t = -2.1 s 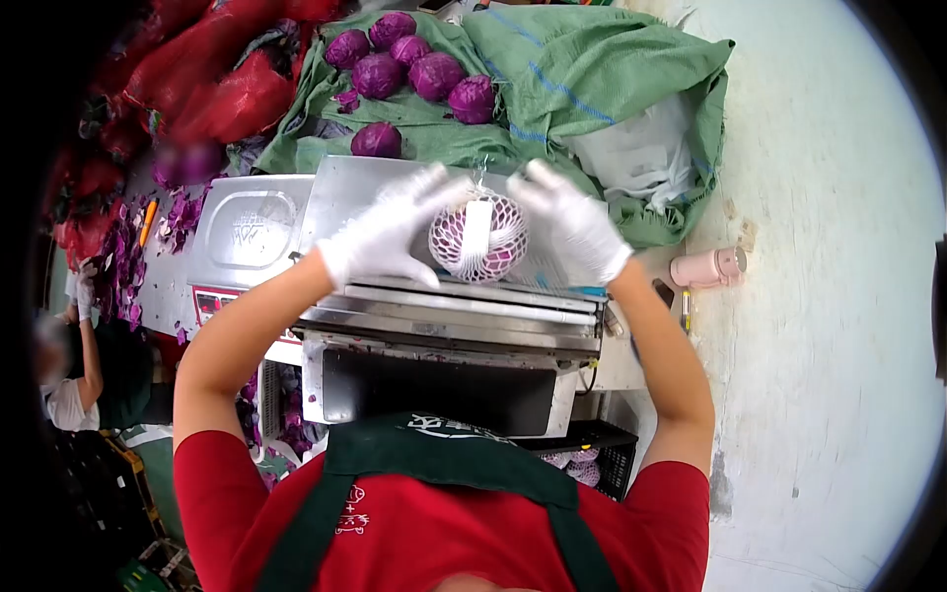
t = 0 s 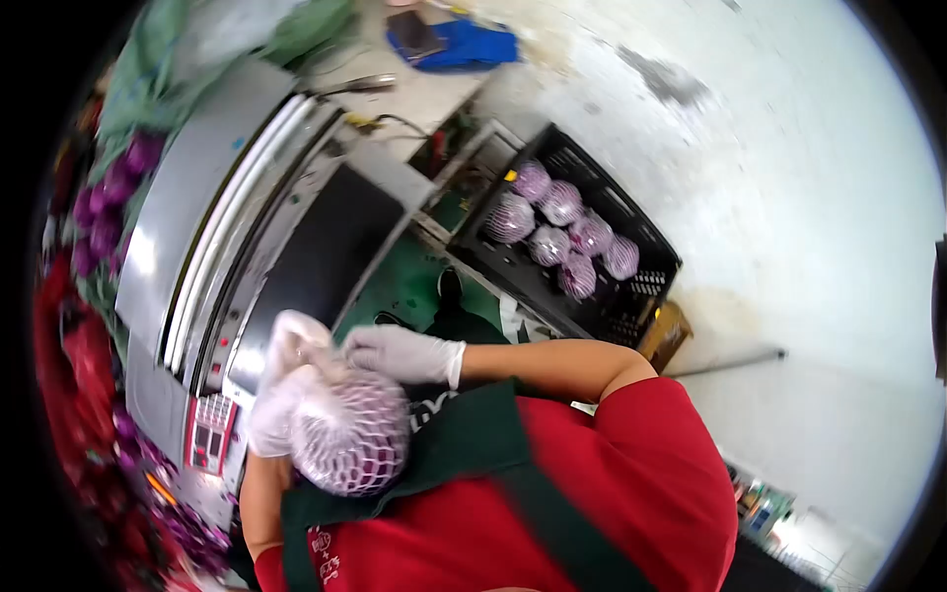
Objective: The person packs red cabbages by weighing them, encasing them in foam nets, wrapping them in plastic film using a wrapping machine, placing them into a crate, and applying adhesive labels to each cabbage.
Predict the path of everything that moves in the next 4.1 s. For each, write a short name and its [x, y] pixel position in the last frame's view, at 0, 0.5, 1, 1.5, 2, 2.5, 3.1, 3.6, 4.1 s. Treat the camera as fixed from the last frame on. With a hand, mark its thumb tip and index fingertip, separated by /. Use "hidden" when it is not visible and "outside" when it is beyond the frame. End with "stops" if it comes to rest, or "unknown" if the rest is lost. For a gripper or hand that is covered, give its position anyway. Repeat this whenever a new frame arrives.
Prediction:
red cabbage in foam net and film: [351, 432] [607, 277] [609, 287] hidden hidden hidden hidden hidden hidden
red cabbage: [125, 450] [125, 450] [125, 450] [125, 450] [125, 450] [121, 457] [140, 408] [153, 413] [135, 405]
left hand: [307, 369]/[315, 337] [542, 298]/[544, 301] [494, 267]/[493, 270] [211, 424]/[198, 399] [116, 441]/[113, 472] [112, 459]/[114, 470] [135, 414]/[107, 416] [143, 405]/[111, 419] [113, 415]/[97, 424]
right hand: [342, 355]/[330, 355] [629, 271]/[604, 260] [620, 276]/[613, 278] [394, 166]/[391, 156] [355, 122]/[346, 130] [342, 160]/[330, 161] [321, 60]/[321, 59] [216, 46]/[217, 37] outside

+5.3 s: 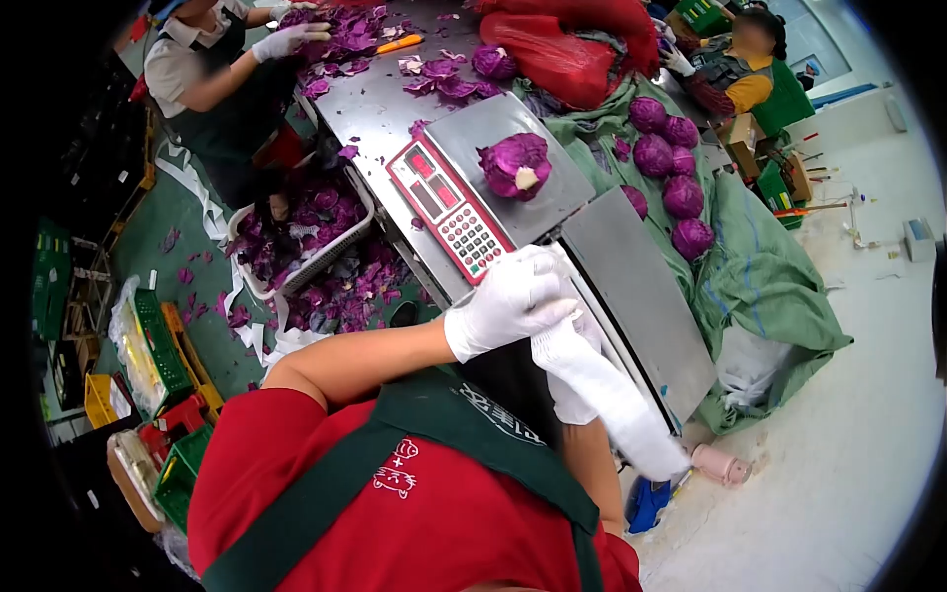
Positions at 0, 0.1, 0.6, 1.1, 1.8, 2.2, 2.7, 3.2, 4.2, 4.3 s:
red cabbage: [515, 166] [515, 166] [515, 166] [491, 203] [584, 453] [665, 345] [686, 348] [686, 348] [577, 438] [579, 438]
white foam net: [610, 392] [559, 336] [515, 133] [489, 203] [589, 449] [669, 345] [686, 349] [686, 349] [576, 438] [579, 438]
left hand: [565, 289]/[561, 281] [542, 227]/[547, 233] [456, 128]/[451, 127] [470, 151]/[508, 179] [598, 354]/[612, 325] [696, 326]/[687, 315] [570, 278]/[611, 294] [662, 299]/[669, 293] [570, 418]/[565, 408] [543, 411]/[548, 399]
right hand: [573, 303]/[561, 293] [573, 271]/[560, 270] [567, 126]/[571, 142] [561, 182]/[541, 181] [627, 432]/[609, 409] [698, 331]/[684, 324] [667, 440]/[672, 412] [732, 428]/[732, 429] [590, 465]/[573, 452] [594, 476]/[584, 459]

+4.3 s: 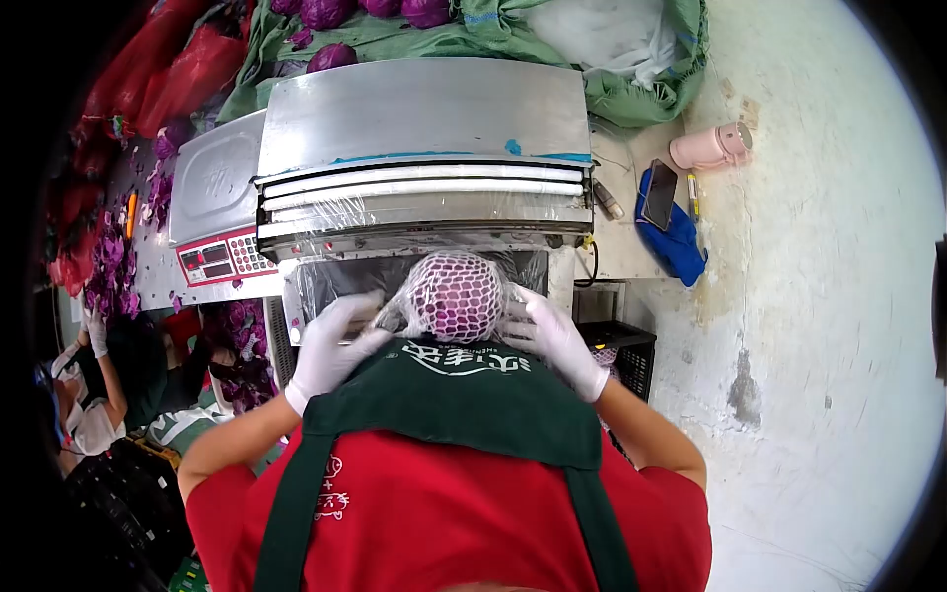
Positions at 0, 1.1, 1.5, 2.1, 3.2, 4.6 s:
red cabbage: [454, 296] [393, 434] [478, 446] [540, 392] hidden hidden
red cabbage: [329, 10] hidden hidden hidden [316, 5] [208, 178]
white foam net: [454, 296] [393, 434] [478, 446] [540, 392] hidden hidden
left hand: [377, 320]/[379, 301] [443, 364]/[453, 346] [499, 368]/[504, 351] [448, 389]/[451, 383] outside [210, 165]/[196, 131]
right hand: [521, 310]/[506, 297] [400, 398]/[393, 367] [534, 446]/[519, 414] [537, 398]/[541, 389] [585, 306]/[574, 293] [610, 8]/[613, 7]

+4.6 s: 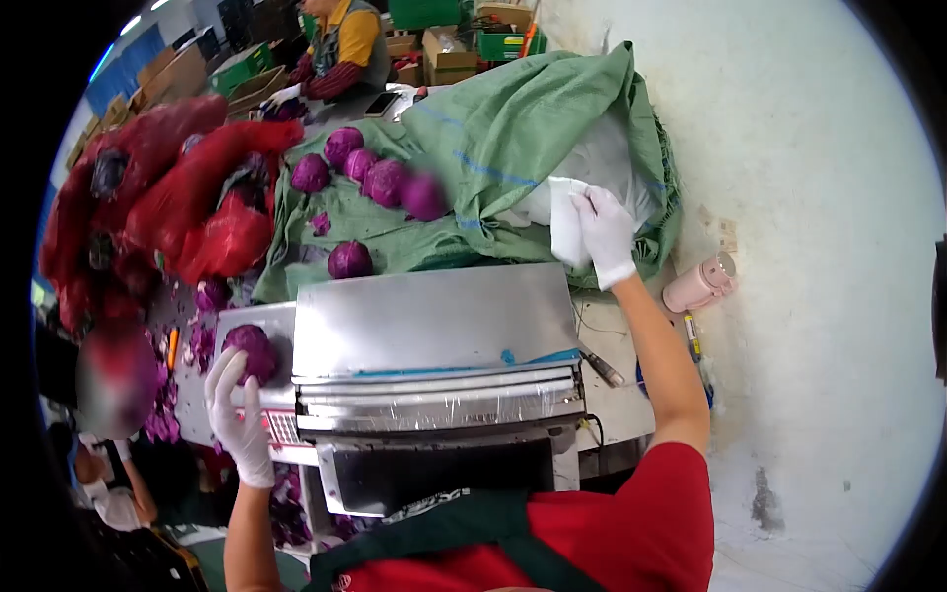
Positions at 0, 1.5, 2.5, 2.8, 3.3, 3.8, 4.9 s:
red cabbage: [249, 355] [249, 355] [397, 525] [441, 500] [431, 326] [435, 338] [435, 317]
white foam net: [567, 221] [263, 330] [403, 531] [443, 498] [435, 334] [436, 345] [441, 316]
left hand: [256, 382]/[241, 355] [234, 366]/[235, 366] [310, 485]/[327, 482] [349, 486]/[350, 457] [403, 280]/[421, 285] [363, 318]/[366, 292] [421, 357]/[410, 277]
right hand: [570, 200]/[573, 194] [283, 305]/[293, 303] [400, 486]/[395, 487] [460, 445]/[430, 444] [445, 286]/[465, 253] [469, 308]/[466, 292] [466, 323]/[453, 274]

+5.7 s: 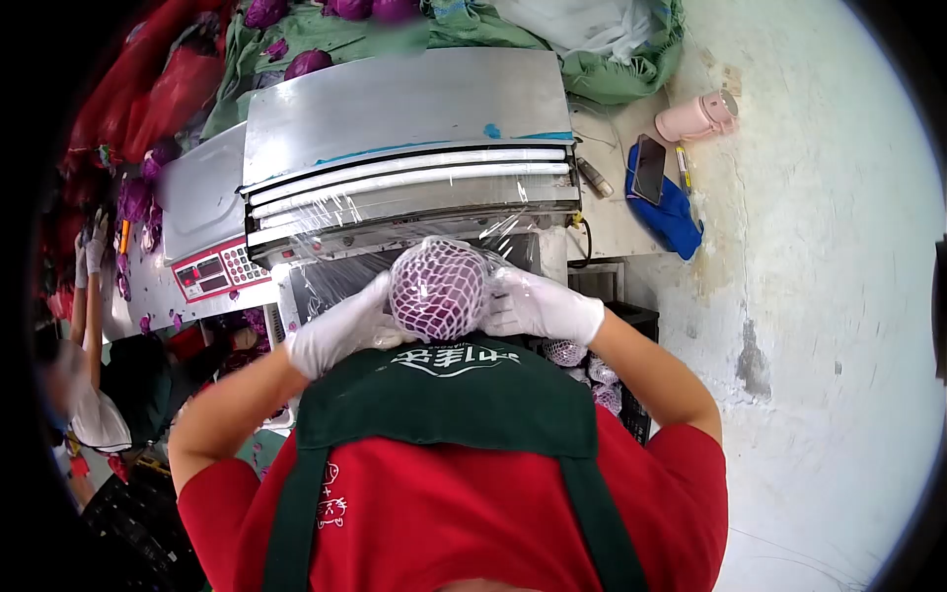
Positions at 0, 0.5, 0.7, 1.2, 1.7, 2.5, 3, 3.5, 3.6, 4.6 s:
red cabbage: [440, 289] [449, 324] [445, 341] [449, 380] [393, 455] [545, 414] stops
white foam net: [440, 289] [449, 324] [445, 341] [449, 380] [392, 453] [544, 414] stops
strip of adhesive labels: hidden hidden hidden hidden hidden hidden [512, 542] [485, 539] [486, 538] [537, 539]
left hand: [394, 278]/[418, 276] [313, 323]/[335, 333] [369, 352]/[381, 360] [426, 330]/[437, 335] [477, 417]/[481, 414] [561, 428]/[567, 413] [548, 436]/[549, 424] [521, 481]/[519, 481] [519, 488]/[518, 487] [545, 531]/[540, 526]
right hand: [496, 279]/[472, 292] [557, 304]/[555, 282] [541, 321]/[539, 314] [461, 349]/[449, 344] [476, 442]/[465, 401] [574, 420]/[557, 418] [569, 439]/[566, 434] [476, 551]/[476, 544] [486, 554]/[482, 544] [565, 540]/[559, 528]

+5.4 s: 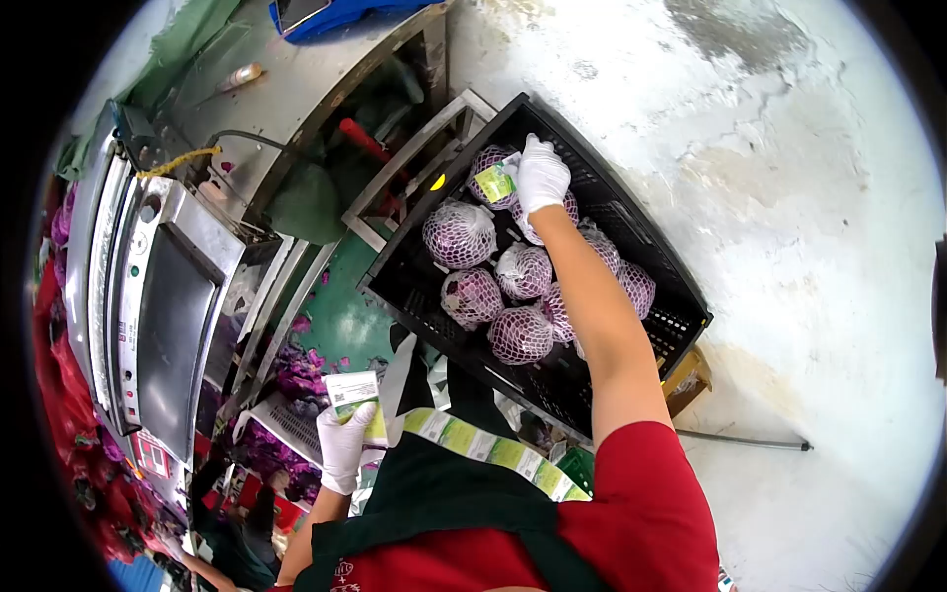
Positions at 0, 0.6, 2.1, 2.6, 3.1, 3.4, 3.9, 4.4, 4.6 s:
strip of adhesive labels: [422, 422] [433, 430] [372, 443] [389, 454] [402, 454] [297, 422] [398, 425] [482, 414] [451, 390]
green and white label: [355, 403] [405, 357] [460, 240] stops
green and white label: hidden hidden [334, 368] [370, 374] [480, 295] [467, 306] [470, 294] stops
green and white label: hidden hidden hidden hidden [402, 407] [279, 370] [408, 382] [526, 257] [549, 217]
left hand: [370, 405]/[368, 395] [411, 375]/[415, 357] [343, 389]/[347, 381] [364, 396]/[351, 352] [404, 445]/[411, 436] [297, 396]/[300, 389] [390, 400]/[384, 359] [480, 409]/[479, 401] [453, 383]/[455, 361]
right hand: [506, 172]/[528, 149] [515, 250]/[435, 253] [463, 243]/[488, 215] [373, 371]/[385, 363] [489, 289]/[496, 282] [471, 297]/[486, 277] [417, 359]/[423, 357] [543, 243]/[550, 241] [549, 212]/[576, 204]

